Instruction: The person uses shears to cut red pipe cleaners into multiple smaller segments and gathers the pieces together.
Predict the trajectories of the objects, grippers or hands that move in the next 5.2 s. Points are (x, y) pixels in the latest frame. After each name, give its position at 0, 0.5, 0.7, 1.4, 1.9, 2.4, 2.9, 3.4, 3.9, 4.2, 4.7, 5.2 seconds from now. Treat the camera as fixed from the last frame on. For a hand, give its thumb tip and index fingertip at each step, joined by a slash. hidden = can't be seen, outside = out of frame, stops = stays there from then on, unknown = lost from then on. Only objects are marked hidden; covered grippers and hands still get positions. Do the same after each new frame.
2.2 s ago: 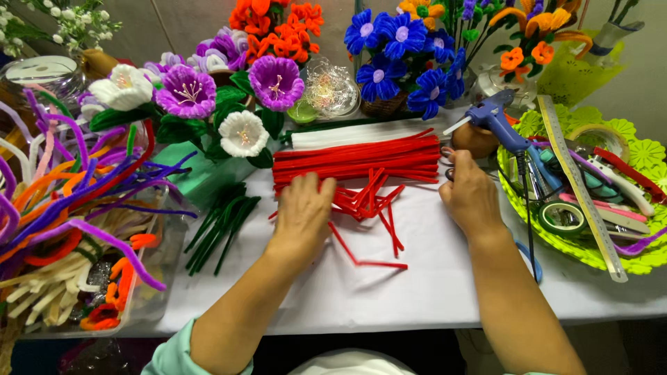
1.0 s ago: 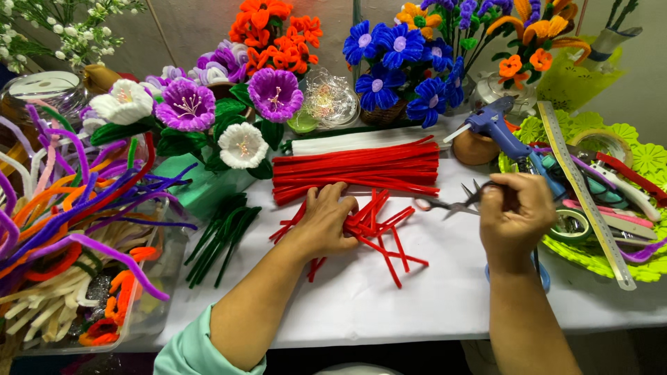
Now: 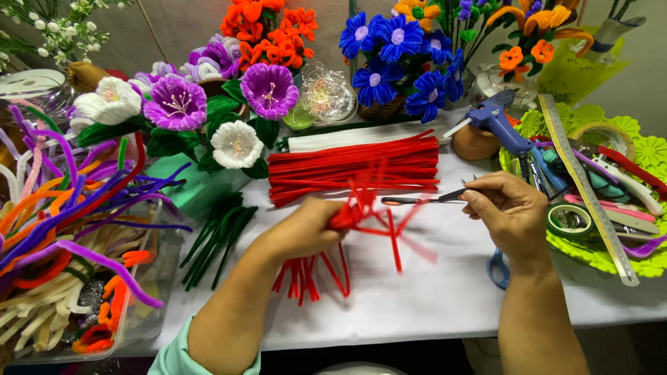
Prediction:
small black-handled scissors: (432, 200) (403, 218) (400, 219) (393, 215) (389, 208) (389, 204) (390, 204) (389, 201) (390, 202) (394, 200) (402, 198) (416, 193)
bunch of bent red pipe cleaners: (340, 222) (308, 202) (307, 203) (320, 211) (341, 230) (349, 229) (339, 228) (339, 228) (339, 228) (339, 228) (335, 223) (309, 203)
left hand: (338, 237)/(340, 227) (296, 224)/(307, 207) (287, 215)/(298, 198) (304, 232)/(311, 222) (326, 248)/(336, 237) (335, 264)/(349, 214) (323, 192)/(318, 193) (319, 180)/(317, 172) (321, 186)/(319, 183) (334, 200)/(328, 200) (319, 230)/(330, 215) (290, 214)/(299, 195)
right hand: (468, 192)/(469, 186) (445, 232)/(442, 228) (433, 228)/(434, 222) (374, 226)/(417, 211) (396, 213)/(396, 204) (399, 195)/(400, 191) (406, 194)/(397, 186) (412, 188)/(400, 174) (409, 186)/(395, 182) (416, 193)/(411, 191) (414, 208)/(412, 199) (428, 193)/(454, 204)

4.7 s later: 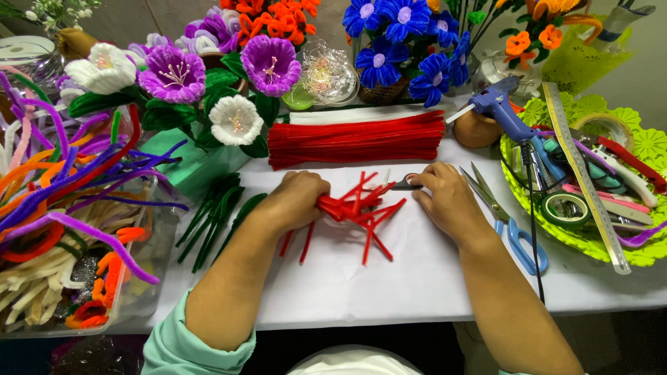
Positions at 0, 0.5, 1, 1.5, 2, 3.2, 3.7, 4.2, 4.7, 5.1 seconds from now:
small black-handled scissors: (401, 184) (416, 179) (417, 176) (445, 192) (457, 183) (469, 159) (472, 158) (462, 136) (439, 181) (381, 298)
bunch of bent red pipe cleaners: (333, 207) (308, 187) (320, 195) (328, 197) (332, 201) (366, 138) (364, 136) (360, 137) (347, 138) (347, 138)
red pipe cleaner: hidden hidden hidden hidden hidden hidden hidden hidden (349, 186) (334, 262)
left hand: (318, 214)/(329, 199) (289, 197)/(298, 179) (300, 206)/(321, 188) (322, 212)/(334, 195) (344, 219)/(348, 211) (359, 132)/(363, 130) (358, 165)/(355, 137) (352, 126)/(350, 130) (360, 168)/(365, 160) (356, 251)/(357, 251)
right hand: (414, 195)/(412, 185) (429, 180)/(454, 192) (394, 188)/(447, 185) (450, 209)/(471, 204) (465, 203)/(480, 200) (473, 180)/(489, 173) (476, 173)/(491, 172) (443, 163)/(448, 158) (417, 212)/(421, 198) (393, 343)/(372, 325)

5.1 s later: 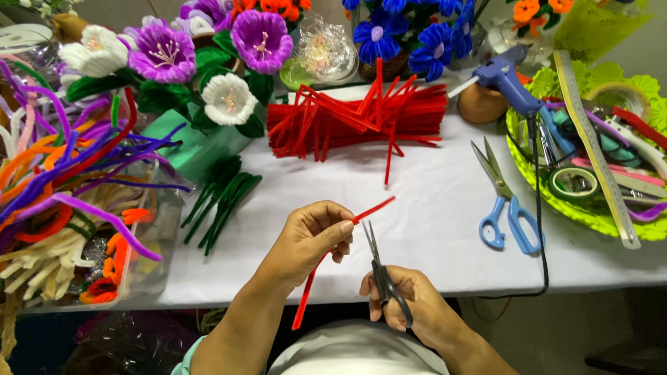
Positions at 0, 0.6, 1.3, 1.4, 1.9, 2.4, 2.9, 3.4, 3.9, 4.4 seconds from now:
small black-handled scissors: (380, 273) (381, 280) (382, 283) (382, 283) (386, 279) (384, 277) (383, 277) (376, 279) (372, 280) (366, 301)
red pipe cleaner: (331, 237) (339, 240) (336, 242) (336, 242) (341, 243) (335, 238) (336, 241) (327, 243) (299, 244) (294, 222)
left hand: (353, 226)/(354, 227) (356, 243)/(356, 247) (360, 246)/(362, 251) (360, 245)/(362, 251) (322, 245)/(326, 247) (296, 239)/(297, 231) (309, 255)/(304, 234) (300, 257)/(297, 240) (295, 259)/(295, 246) (294, 239)/(290, 225)
right hand: (393, 316)/(372, 299) (389, 316)/(382, 310) (382, 311)/(392, 314) (382, 312)/(393, 315) (383, 304)/(398, 317) (390, 310)/(402, 317) (386, 306)/(395, 316) (381, 310)/(394, 319) (373, 302)/(392, 319) (366, 341)/(366, 334)

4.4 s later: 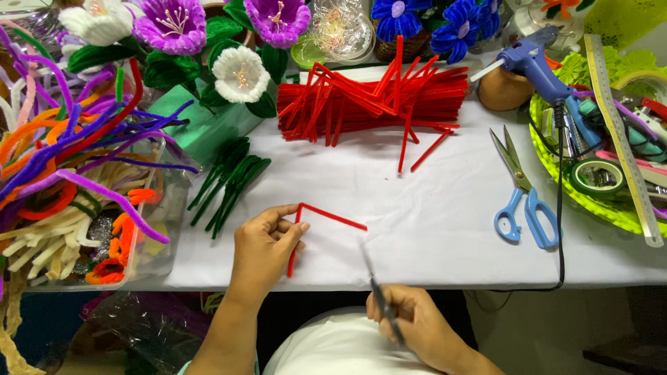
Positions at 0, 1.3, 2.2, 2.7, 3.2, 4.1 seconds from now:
small black-handled scissors: (376, 290) (377, 269) (372, 267) (419, 262) (419, 161) (418, 197)
red pipe cleaner: (304, 207) (367, 240) (361, 244) (347, 236) (357, 228) (375, 214)
short red pipe cleaner piece: (430, 151) (430, 151) (430, 151) (430, 151) (430, 150) (393, 219)
short red pipe cleaner piece: hidden hidden hidden (385, 248) (402, 247) (373, 219)
left hand: (304, 225)/(300, 210) (368, 264)/(367, 242) (363, 258)/(364, 242) (356, 242)/(364, 230) (385, 243)/(384, 242) (379, 209)/(387, 205)
right hand: (376, 329)/(376, 323) (375, 290)/(375, 304) (366, 279)/(388, 303) (408, 282)/(396, 255) (431, 170)/(431, 147) (394, 202)/(422, 180)

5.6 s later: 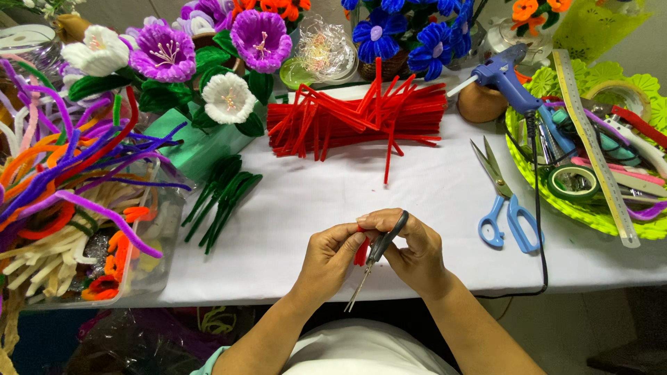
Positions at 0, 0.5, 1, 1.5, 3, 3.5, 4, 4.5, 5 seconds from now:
small black-handled scissors: (377, 252) (407, 238) (393, 231) (394, 229) (419, 231) (390, 294) (394, 291) (388, 297) (386, 286)
red pipe cleaner: (362, 248) (329, 230) (298, 212) stops
red pipe cleaner: hidden hidden hidden hidden (363, 177) (347, 227) (350, 236) (366, 263) (335, 260)
left hand: (367, 227)/(381, 226) (336, 210)/(339, 210) (303, 195)/(291, 176) (309, 185)/(286, 160) (326, 170)/(339, 159) (310, 208)/(322, 206) (315, 219)/(328, 217) (376, 271)/(379, 259) (367, 249)/(369, 246)
right hand: (364, 234)/(374, 228) (379, 225)/(399, 213) (372, 235)/(385, 224) (375, 238)/(382, 227) (393, 237)/(415, 205) (383, 342)/(360, 284) (383, 328)/(389, 317) (384, 338)/(371, 320) (391, 333)/(383, 336)

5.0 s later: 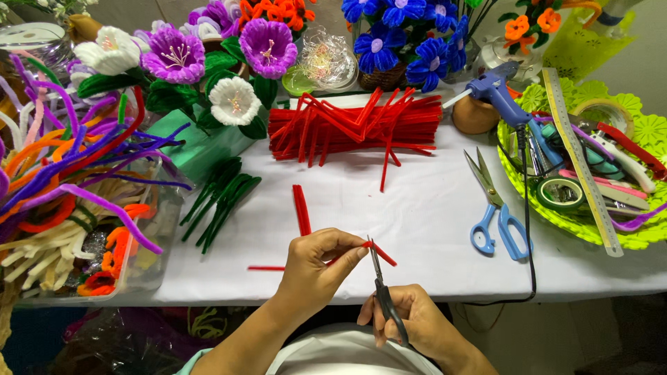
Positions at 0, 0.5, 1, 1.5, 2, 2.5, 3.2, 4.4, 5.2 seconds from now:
small black-handled scissors: (381, 289) (379, 285) (380, 281) (379, 270) (382, 261) (391, 261) (375, 268) (410, 289) (370, 326)
red pipe cleaner: (333, 260) (333, 267) (338, 269) (365, 245) (363, 262) (346, 249) (352, 228) (401, 260) (349, 303)
short red pipe cleaner piece: hidden hidden hidden hidden hidden (341, 225) (337, 218) (288, 218) (363, 272)
left hand: (365, 251)/(367, 248) (364, 254)/(366, 253) (367, 260)/(367, 258) (364, 250)/(364, 271) (369, 256)/(372, 273) (346, 232)/(358, 239) (336, 226)/(341, 215) (290, 228)/(286, 214) (357, 261)/(390, 260)
right hand: (386, 334)/(377, 337) (382, 326)/(374, 326) (383, 320)/(379, 323) (395, 291)/(381, 314) (399, 272)/(388, 305) (410, 292)/(397, 317) (393, 290)/(368, 319) (410, 326)/(411, 324) (374, 369)/(397, 345)

